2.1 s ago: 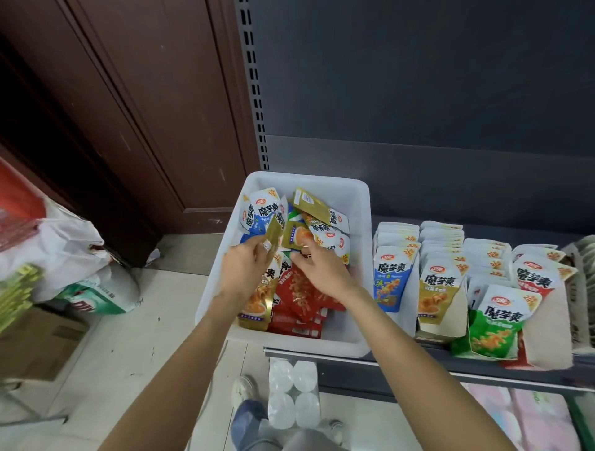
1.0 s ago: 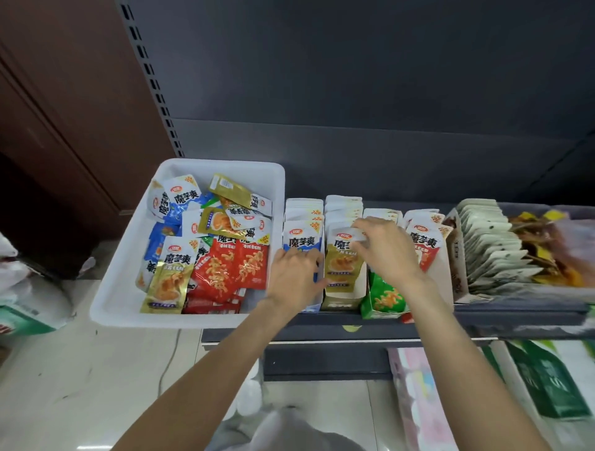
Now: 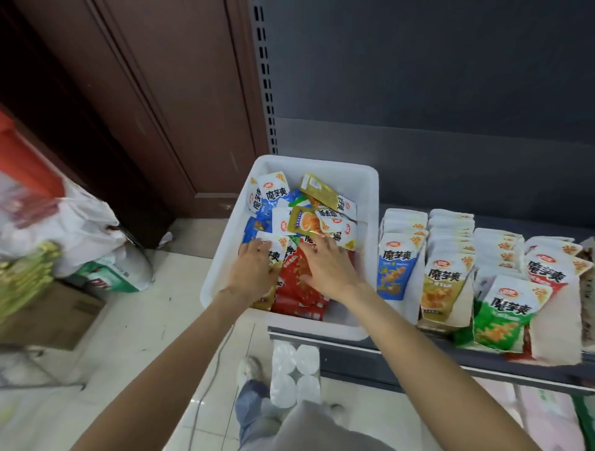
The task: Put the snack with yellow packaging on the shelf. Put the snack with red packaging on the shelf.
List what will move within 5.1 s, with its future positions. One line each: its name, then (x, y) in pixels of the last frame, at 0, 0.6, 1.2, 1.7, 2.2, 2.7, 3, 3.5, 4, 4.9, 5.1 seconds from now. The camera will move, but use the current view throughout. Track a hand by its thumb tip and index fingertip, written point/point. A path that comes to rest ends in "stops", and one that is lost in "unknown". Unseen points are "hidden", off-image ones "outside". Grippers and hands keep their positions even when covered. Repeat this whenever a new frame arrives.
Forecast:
yellow snack packet: (269, 271) (267, 270) (366, 246) (489, 271) (443, 296) (445, 290) stops
red snack packet: (294, 276) (294, 276) (294, 276) (294, 276) (294, 276) (294, 276) (296, 265) (313, 238) (437, 317) (559, 285) (554, 283)
left hand: (281, 262)/(268, 236) (286, 263)/(276, 215) (354, 217)/(371, 223) (477, 259)/(480, 261) (436, 267)/(440, 255) (307, 259)/(304, 242) (288, 268)/(288, 230) (283, 236)/(289, 224) (392, 322)/(417, 308) (565, 268)/(555, 239) (560, 257)/(555, 239)
right hand: (301, 272)/(300, 239) (302, 283)/(302, 245) (370, 245)/(378, 253) (497, 276)/(496, 286) (466, 283)/(477, 259) (365, 265)/(357, 255) (290, 279)/(308, 245) (313, 244)/(310, 238) (477, 317)/(496, 295) (577, 284)/(579, 269) (589, 272)/(585, 267)

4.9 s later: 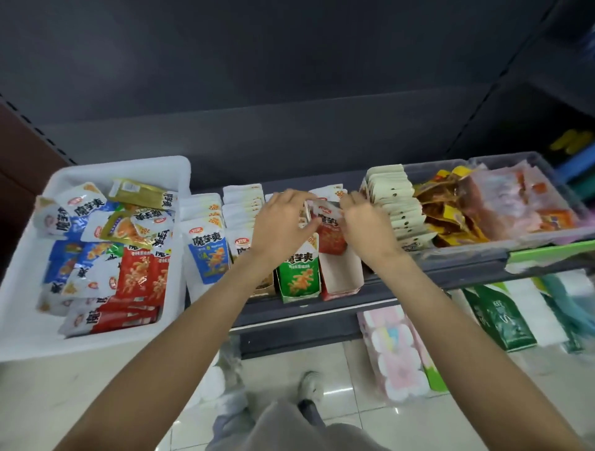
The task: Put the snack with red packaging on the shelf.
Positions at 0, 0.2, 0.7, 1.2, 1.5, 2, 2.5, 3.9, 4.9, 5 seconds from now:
red snack packet: (136, 271) (136, 271) (136, 271) (136, 271) (136, 269) (61, 279) (156, 266) (319, 223) stops
red snack packet: (159, 276) (159, 276) (159, 276) (159, 276) (159, 276) (159, 276) (159, 276) (159, 276) (144, 297) (139, 292)
left hand: (319, 214)/(313, 190) (319, 204)/(319, 189) (210, 225)/(219, 216) (110, 273)/(109, 252) (140, 273)/(125, 243) (37, 282)/(46, 260) (137, 263)/(143, 253) (213, 214)/(222, 217) (138, 291)/(131, 272) (133, 289)/(132, 271)
right hand: (346, 222)/(345, 209) (353, 210)/(350, 205) (270, 224)/(270, 205) (133, 272)/(137, 257) (144, 288)/(153, 259) (95, 264)/(113, 249) (187, 263)/(181, 252) (289, 215)/(284, 206) (129, 275)/(128, 273) (124, 271)/(123, 268)

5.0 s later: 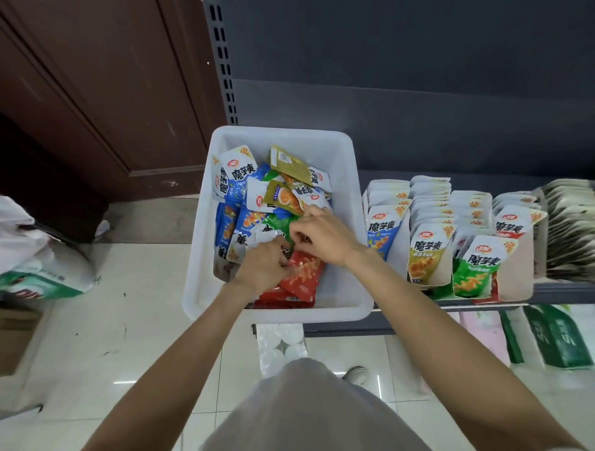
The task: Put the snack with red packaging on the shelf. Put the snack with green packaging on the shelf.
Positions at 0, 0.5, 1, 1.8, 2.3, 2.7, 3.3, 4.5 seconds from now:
red snack packet: (303, 269) (293, 245) (522, 246) (529, 237) (517, 233) stops
green snack packet: (271, 230) (271, 230) (271, 230) (271, 230) (271, 230) (271, 230) (279, 239) (526, 264)
left hand: (297, 265)/(289, 246) (267, 238)/(271, 235) (487, 248)/(499, 234) (539, 211)/(530, 212) (518, 199)/(504, 203) (281, 253)/(276, 229) (264, 234)/(256, 221) (494, 274)/(488, 260)
right hand: (294, 246)/(297, 243) (328, 218)/(336, 195) (575, 227)/(578, 227) (549, 215)/(545, 213) (594, 208)/(590, 195) (343, 246)/(331, 242) (302, 246)/(286, 232) (574, 252)/(571, 245)

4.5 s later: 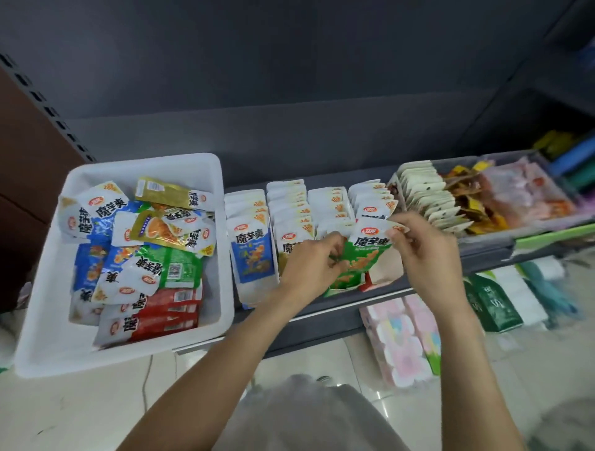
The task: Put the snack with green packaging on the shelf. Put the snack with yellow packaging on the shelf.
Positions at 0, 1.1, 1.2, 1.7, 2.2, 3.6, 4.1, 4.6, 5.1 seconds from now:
green snack packet: (366, 246) (344, 255) stops
green snack packet: (149, 269) (149, 269) (149, 269) (158, 266) (160, 266) (357, 248) (345, 266) (341, 272) (341, 272)
left hand: (347, 261)/(341, 248) (172, 266)/(172, 257) (152, 288)/(145, 272) (150, 289)/(151, 256) (150, 286)/(152, 255) (350, 242)/(346, 223) (334, 260)/(336, 237) (279, 236)/(281, 228) (138, 268)/(134, 244)
right hand: (390, 228)/(386, 221) (241, 244)/(231, 238) (192, 264)/(182, 258) (164, 275)/(178, 255) (175, 278)/(187, 246) (361, 262)/(377, 244) (360, 277)/(367, 277) (352, 243)/(363, 236) (167, 249)/(159, 229)

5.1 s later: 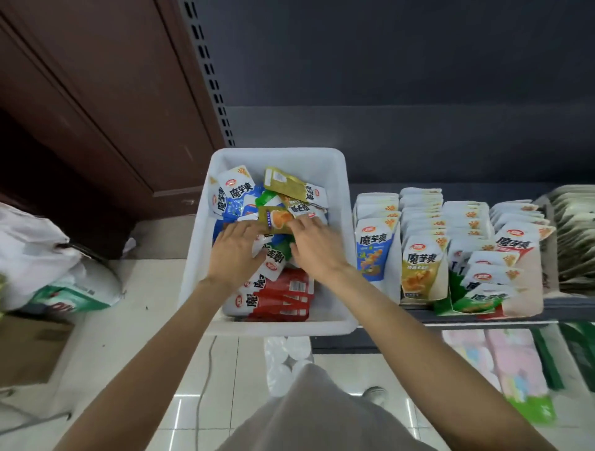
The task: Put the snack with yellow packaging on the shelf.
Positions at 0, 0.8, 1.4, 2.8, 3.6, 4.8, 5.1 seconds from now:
yellow snack packet: (290, 219) (290, 242) (455, 247) (425, 258) (425, 258) hidden hidden
yellow snack packet: (295, 188) (295, 188) (295, 188) (295, 188) (291, 207) (430, 270) (424, 274)
left hand: (264, 251)/(263, 228) (284, 251)/(292, 244) (433, 255)/(417, 263) (284, 231)/(283, 212) (274, 219)/(277, 203) (415, 261)/(413, 259) (411, 255)/(410, 254)
right hand: (294, 239)/(288, 219) (317, 248)/(303, 238) (490, 230)/(496, 224) (319, 205)/(312, 190) (307, 230)/(299, 219) (451, 252)/(455, 251) (437, 252)/(434, 244)

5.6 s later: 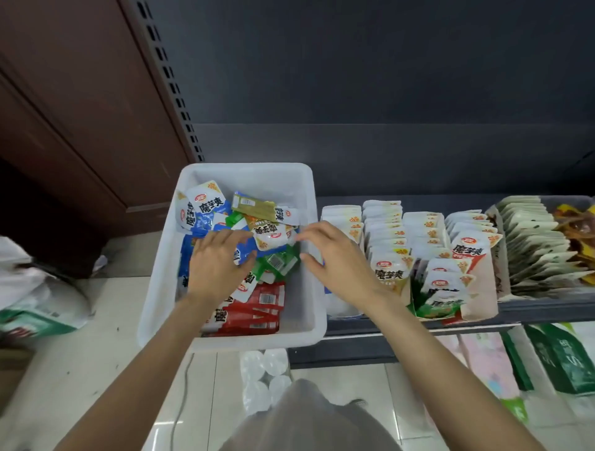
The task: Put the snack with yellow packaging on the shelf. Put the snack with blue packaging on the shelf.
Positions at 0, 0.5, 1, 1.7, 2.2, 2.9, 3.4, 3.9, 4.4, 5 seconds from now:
yellow snack packet: (264, 209) (264, 213) (250, 227) (372, 253) (437, 271) (391, 284) (384, 288) stops
blue snack packet: (244, 249) (244, 249) (244, 249) (244, 249) (244, 249) (244, 249) (242, 248) (255, 236) (354, 252) (341, 268)
left hand: (253, 248)/(247, 234) (246, 260)/(243, 238) (242, 232)/(243, 219) (349, 263)/(361, 248) (420, 283)/(413, 234) (377, 268)/(373, 258) (239, 274)/(229, 242) (226, 239)/(220, 218) (325, 275)/(332, 257) (320, 252)/(324, 240)
right hand: (303, 251)/(296, 235) (260, 241)/(260, 224) (273, 202)/(268, 208) (444, 217)/(420, 225) (453, 241)/(457, 232) (396, 268)/(389, 262) (262, 255)/(246, 231) (262, 237)/(264, 225) (379, 228)/(382, 225) (367, 246)/(364, 237)

